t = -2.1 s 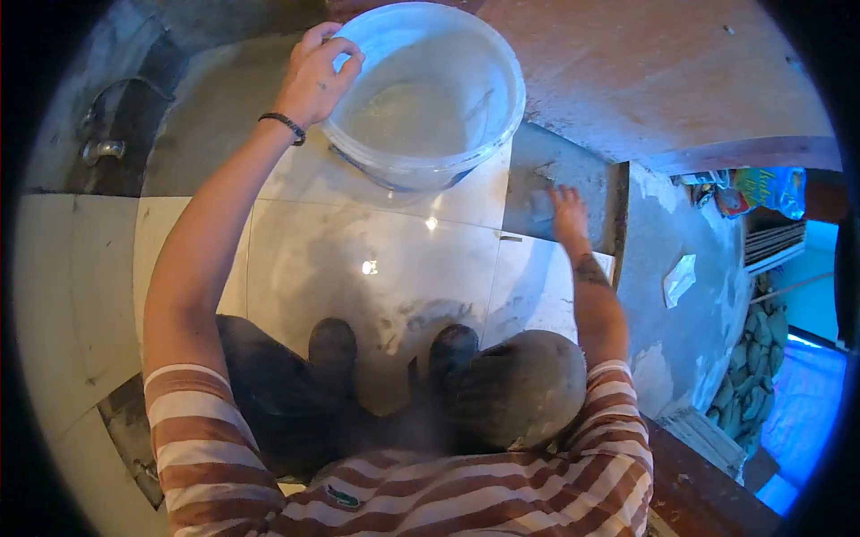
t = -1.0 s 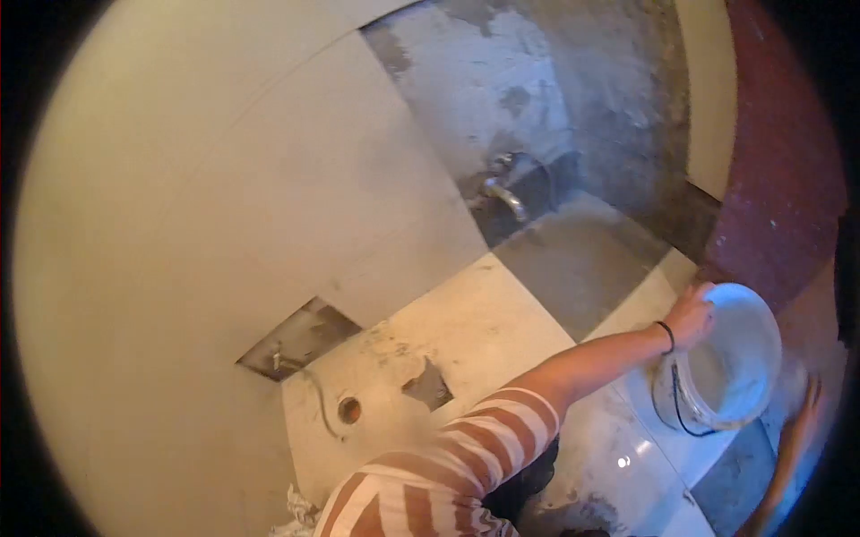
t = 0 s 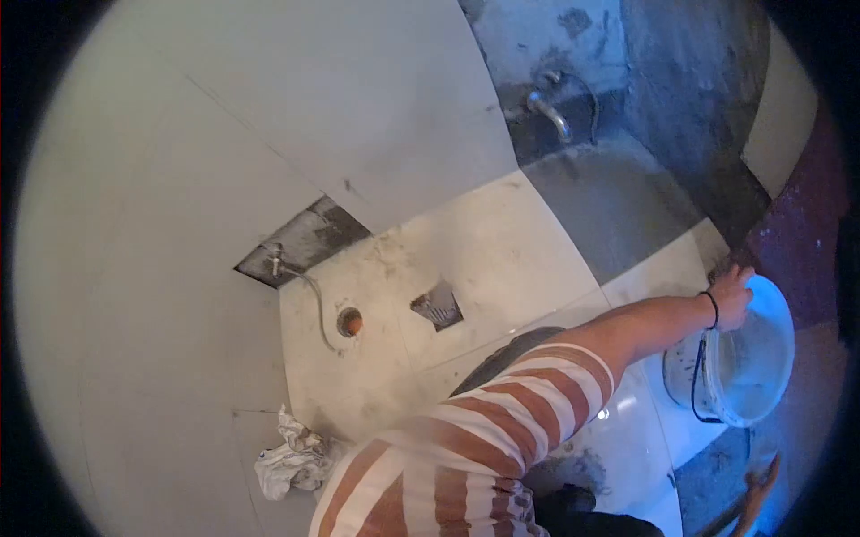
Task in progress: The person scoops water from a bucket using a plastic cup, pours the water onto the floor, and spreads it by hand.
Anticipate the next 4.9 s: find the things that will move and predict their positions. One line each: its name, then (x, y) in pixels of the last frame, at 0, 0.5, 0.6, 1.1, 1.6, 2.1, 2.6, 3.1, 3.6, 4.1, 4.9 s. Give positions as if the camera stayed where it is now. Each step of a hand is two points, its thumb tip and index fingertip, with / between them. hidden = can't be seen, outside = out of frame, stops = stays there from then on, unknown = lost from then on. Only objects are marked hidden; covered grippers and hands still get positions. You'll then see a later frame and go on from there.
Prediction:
clear plastic cup: (759, 456) (805, 388) (790, 435) (694, 474) (757, 455) (808, 358) (701, 477) (724, 474) (805, 359) (709, 477) (792, 385)
right hand: (753, 478)/(777, 451) (807, 426)/(823, 377) (783, 460)/(806, 423) (695, 487)/(708, 469) (743, 478)/(770, 452) (805, 392)/(822, 358) (706, 487)/(716, 471) (711, 489)/(740, 470) (808, 391)/(819, 353) (709, 489)/(721, 472) (791, 412)/(806, 368)

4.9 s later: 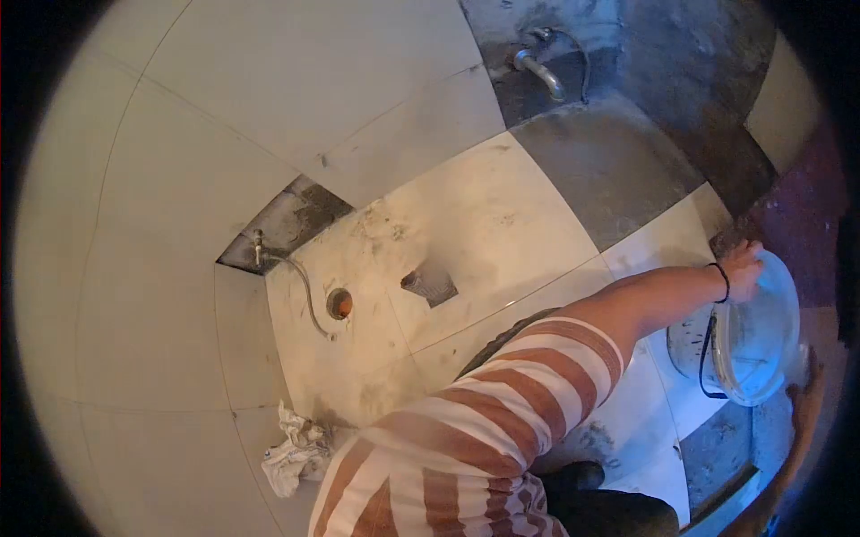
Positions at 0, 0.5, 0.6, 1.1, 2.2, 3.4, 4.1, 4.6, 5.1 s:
clear plastic cup: (800, 368) (747, 414) (735, 424) (692, 449) (751, 439) (804, 317) (722, 434) (719, 440) (717, 446)
left hand: (751, 287)/(752, 273) (749, 287)/(750, 280) (748, 284)/(749, 277) (749, 284)/(746, 274) (752, 282)/(755, 272) (744, 353)/(744, 342) (776, 350)/(781, 304) (780, 287)/(774, 229) (768, 264)/(750, 185)
right hand: (798, 396)/(813, 353) (773, 440)/(790, 429) (730, 459)/(743, 452) (692, 457)/(711, 442) (749, 455)/(769, 433) (815, 353)/(821, 301) (717, 446)/(725, 435) (679, 488)/(685, 477) outside

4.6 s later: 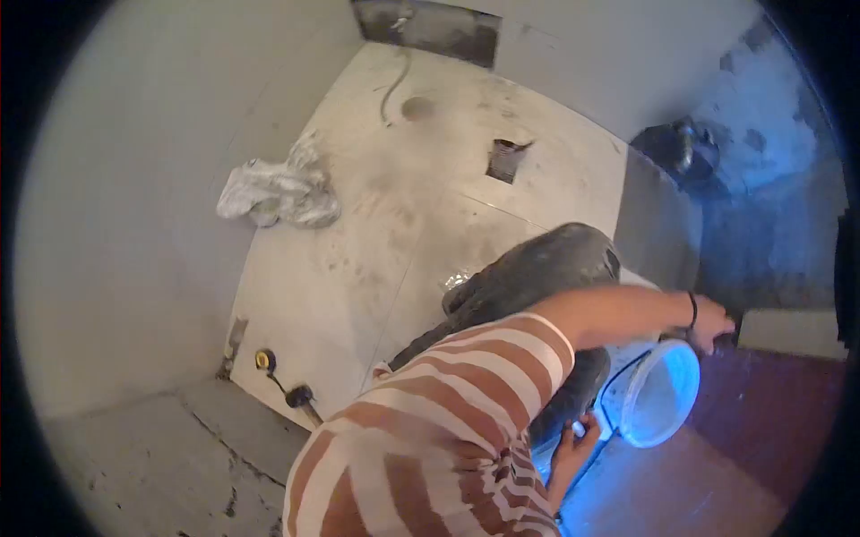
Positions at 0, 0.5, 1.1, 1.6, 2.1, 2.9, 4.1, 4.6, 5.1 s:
clear plastic cup: (560, 454) (556, 457) (556, 457) (556, 457) (556, 457) (556, 457) (576, 464) (684, 446) (566, 469)
left hand: (706, 356)/(723, 332) (714, 329)/(733, 295) (729, 349)/(746, 319) (719, 333)/(741, 306) (705, 331)/(726, 313) (694, 361)/(717, 351) (660, 402)/(661, 396) stops
right hand: (568, 424)/(576, 419) (481, 406)/(472, 395) (478, 430)/(470, 423) (501, 426)/(491, 422) (584, 379)/(583, 368) (595, 375)/(597, 366) (563, 461)/(575, 462) (671, 468)/(695, 446) (555, 472)/(575, 475)

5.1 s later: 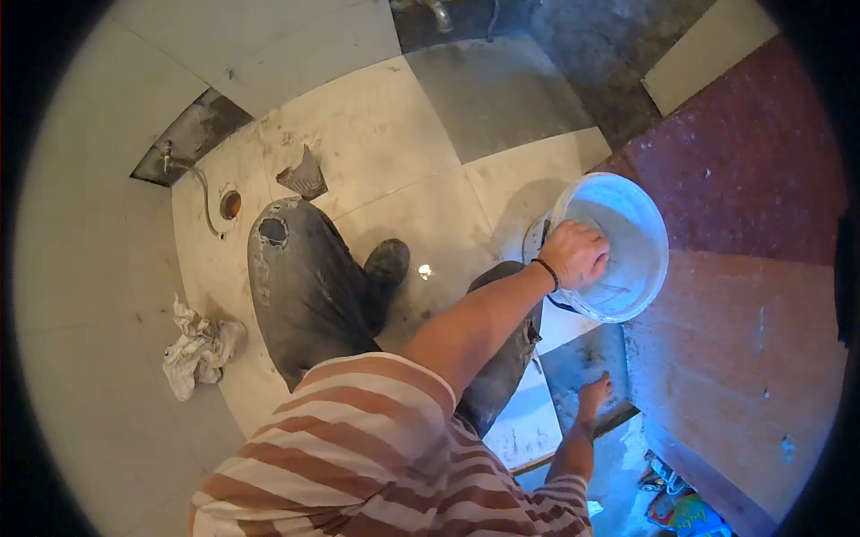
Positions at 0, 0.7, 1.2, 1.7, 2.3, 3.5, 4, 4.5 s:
clear plastic cup: (594, 372) (658, 353) (677, 309) (575, 363) (662, 322) (593, 369) (669, 295) (606, 371)
right hand: (586, 382)/(609, 369) (646, 364)/(678, 340) (671, 332)/(701, 306) (568, 376)/(584, 362) (662, 348)/(685, 310) (579, 375)/(605, 365) (682, 325)/(689, 280) (607, 380)/(624, 366)

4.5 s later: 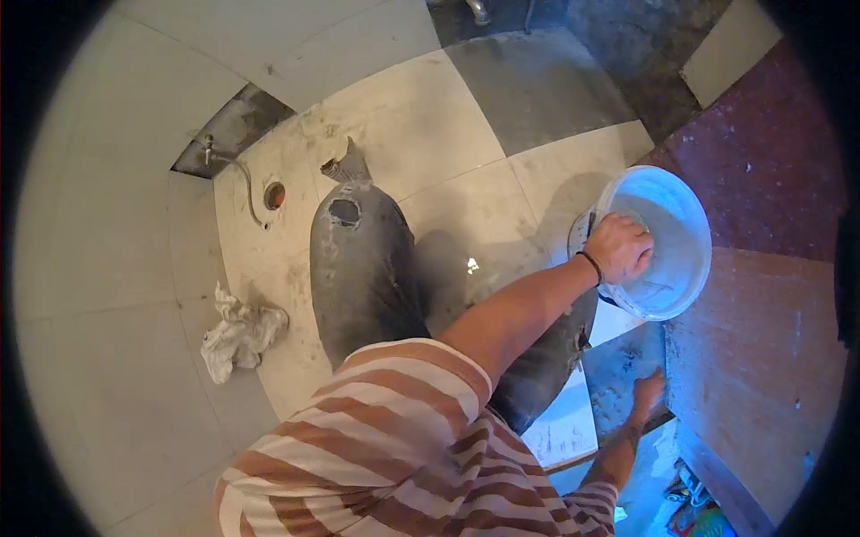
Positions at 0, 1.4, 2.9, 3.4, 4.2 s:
clear plastic cup: (645, 369) (697, 342) (724, 323) (614, 365) (712, 282)
right hand: (646, 378)/(663, 365) (690, 355)/(715, 340) (716, 337)/(745, 324) (611, 375)/(628, 370) (724, 311)/(735, 266)

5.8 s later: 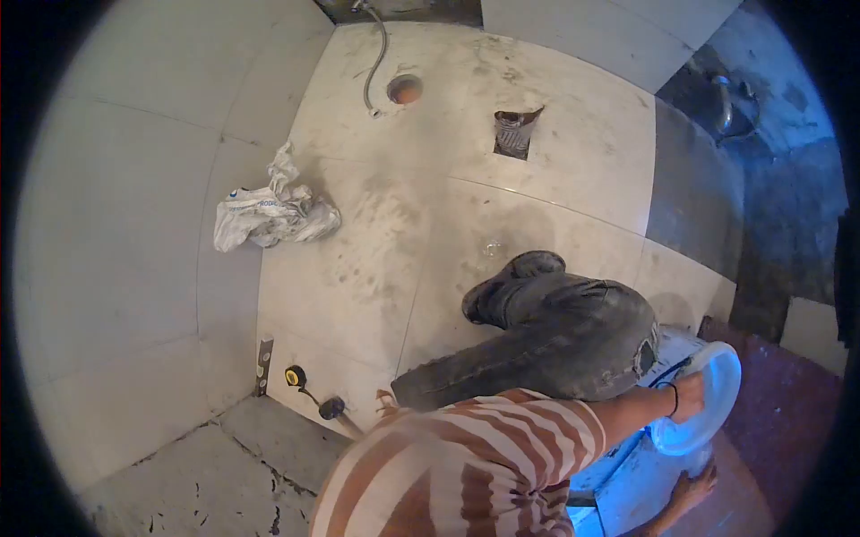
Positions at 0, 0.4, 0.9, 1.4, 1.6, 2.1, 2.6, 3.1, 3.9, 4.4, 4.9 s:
clear plastic cup: (699, 460) (652, 477) (588, 437) (670, 478) (704, 456) (603, 461) (587, 437) (685, 476) (597, 454) (602, 453) (709, 459)
right hand: (691, 473)/(717, 457) (640, 476)/(658, 488) (578, 448)/(594, 444) (659, 492)/(683, 485) (698, 475)/(715, 458) (598, 474)/(613, 466) (581, 448)/(597, 442) (676, 490)/(699, 479) (592, 465)/(607, 459) (589, 461)/(610, 459) (702, 475)/(718, 459)

